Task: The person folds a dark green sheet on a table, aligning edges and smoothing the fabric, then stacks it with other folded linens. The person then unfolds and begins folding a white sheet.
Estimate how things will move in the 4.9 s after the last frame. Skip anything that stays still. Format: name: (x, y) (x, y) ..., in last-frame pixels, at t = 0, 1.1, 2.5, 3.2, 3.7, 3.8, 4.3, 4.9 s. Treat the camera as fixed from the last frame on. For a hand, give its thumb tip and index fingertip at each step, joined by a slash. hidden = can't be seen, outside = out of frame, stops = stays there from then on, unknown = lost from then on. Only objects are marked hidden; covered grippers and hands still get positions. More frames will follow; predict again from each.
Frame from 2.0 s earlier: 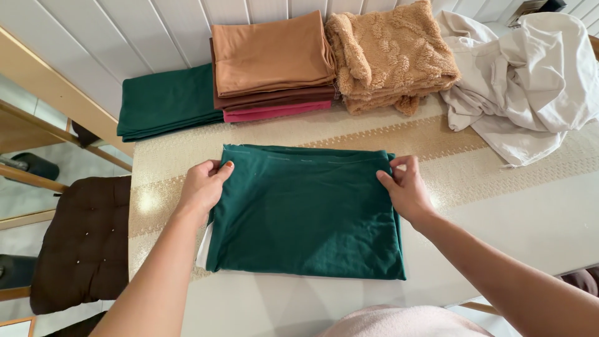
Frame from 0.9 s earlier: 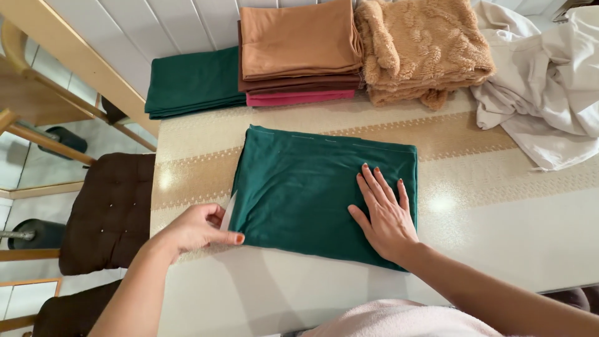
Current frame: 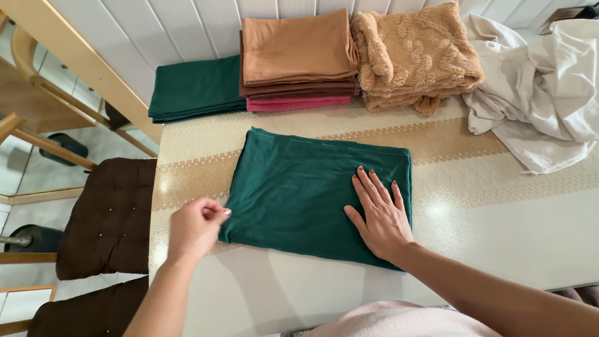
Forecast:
dark green sheet: (318, 197) (320, 200) (321, 189) (321, 179) (326, 169) (327, 169) (329, 170) (314, 181)
left hand: (227, 212)/(221, 214) (235, 194)/(229, 192) (285, 164)/(269, 139) (371, 120)/(369, 115) (382, 108)/(375, 102) (385, 112)/(380, 104) (393, 115)/(384, 98) (285, 156)/(270, 130)
right hand: (346, 209)/(356, 177) (287, 159)/(271, 147) (349, 175)/(361, 145) (387, 183)/(398, 181) (405, 194)/(410, 198) (406, 197)/(412, 204) (406, 195)/(414, 191) (353, 165)/(375, 135)

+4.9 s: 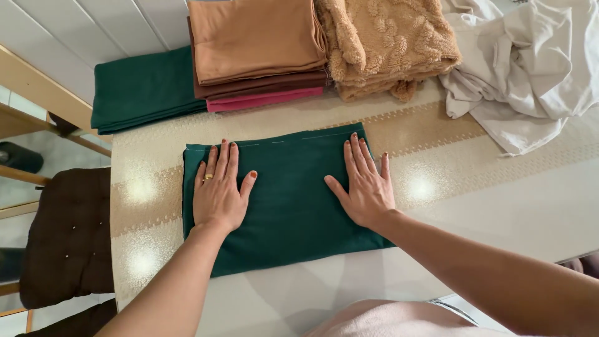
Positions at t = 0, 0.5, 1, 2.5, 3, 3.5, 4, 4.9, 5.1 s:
dark green sheet: (286, 200) (286, 207) (283, 213) (284, 217) (279, 192) (297, 225) (300, 207) stops
left hand: (253, 172)/(233, 144) (290, 178)/(270, 147) (301, 208)/(300, 172) (203, 289)/(212, 265) (178, 239)/(182, 225) (163, 155)/(180, 160) (222, 190)/(200, 166) (231, 157)/(221, 150) (217, 141)/(211, 142)
right hand: (329, 177)/(350, 140) (309, 176)/(324, 139) (260, 193)/(268, 188) (393, 237)/(385, 231) (374, 188)/(369, 173) (386, 155)/(376, 147) (379, 185)/(386, 159) (335, 194)/(354, 156) (335, 194)/(354, 156)

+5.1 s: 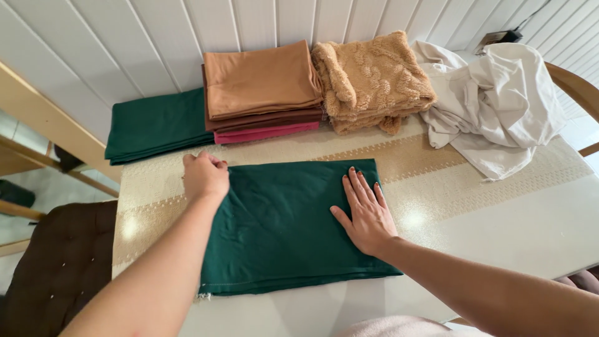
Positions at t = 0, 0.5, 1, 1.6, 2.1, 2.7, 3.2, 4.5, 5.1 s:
left hand: (222, 164)/(216, 165) (219, 163)/(207, 170) (211, 166)/(204, 168) (200, 164)/(192, 170) (208, 178)/(201, 190) (216, 188)/(204, 199) (210, 200)/(204, 208) (200, 282)/(190, 268) (405, 264)/(389, 252)
right hand: (332, 209)/(347, 175) (330, 206)/(346, 173) (328, 210)/(350, 170) (328, 208)/(350, 169) (329, 207)/(351, 169) (329, 208)/(351, 169) (337, 222)/(348, 178) (392, 258)/(403, 254) (395, 246)/(405, 253)

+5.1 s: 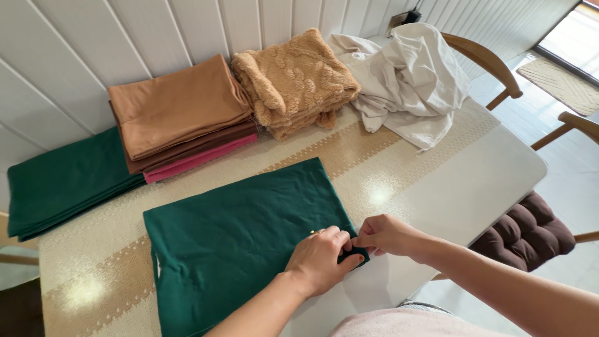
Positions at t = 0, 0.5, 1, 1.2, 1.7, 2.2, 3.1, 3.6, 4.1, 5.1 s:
left hand: (364, 259)/(348, 250) (347, 251)/(342, 241) (352, 258)/(352, 236) (367, 255)/(353, 248) (354, 251)/(351, 213) (364, 275)/(370, 237) (216, 217)/(185, 198) (148, 214)/(129, 216) (167, 207)/(152, 195) (185, 249)/(161, 225)
right hand: (354, 241)/(365, 245) (355, 220)/(353, 226) (321, 174)/(327, 175) (317, 165)/(322, 163) (313, 159)/(319, 153) (312, 157)/(326, 130) (282, 217)/(296, 173) (283, 223)/(307, 164) (283, 222)/(305, 166) (292, 231)/(299, 190)

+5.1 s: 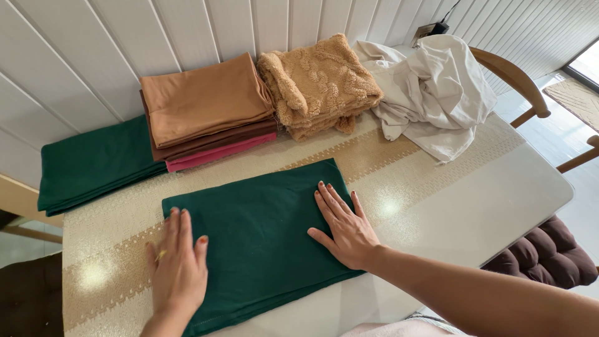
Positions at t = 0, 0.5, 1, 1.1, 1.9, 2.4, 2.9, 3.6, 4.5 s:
left hand: (203, 238)/(182, 212) (178, 307)/(170, 323) (169, 303)/(163, 314) (167, 306)/(160, 313) (225, 286)/(205, 253) (206, 248)/(175, 226) (240, 212)/(213, 185) (174, 200)/(162, 205) (173, 202)/(148, 189)
right hand: (310, 231)/(318, 191) (309, 231)/(318, 192) (310, 232)/(319, 193) (310, 232)/(319, 193) (310, 251)/(313, 210) (311, 221)/(323, 185) (293, 205)/(304, 171) (327, 169)/(338, 165) (330, 160)/(337, 154)

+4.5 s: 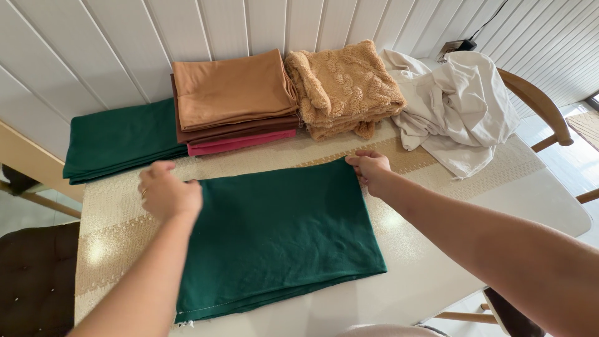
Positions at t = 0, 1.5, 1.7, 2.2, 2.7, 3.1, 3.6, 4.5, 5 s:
dark green sheet: (279, 236) (278, 232) (284, 229) (285, 236) (281, 234) (280, 241) (285, 241) (326, 226) (324, 227)
left hand: (193, 183)/(172, 168) (355, 182)/(346, 152) (329, 187)/(315, 158) (242, 196)/(208, 177) (253, 239)/(226, 208) (219, 256)/(202, 237) (204, 272)/(186, 270) (348, 204)/(327, 184) (274, 193)/(261, 185)
right hand: (348, 159)/(355, 155) (374, 245)/(383, 214) (348, 227)/(351, 172) (329, 234)/(340, 169) (322, 246)/(329, 200) (320, 261)/(327, 214) (264, 259)/(268, 215) (374, 175)/(341, 194) (336, 208)/(335, 196)

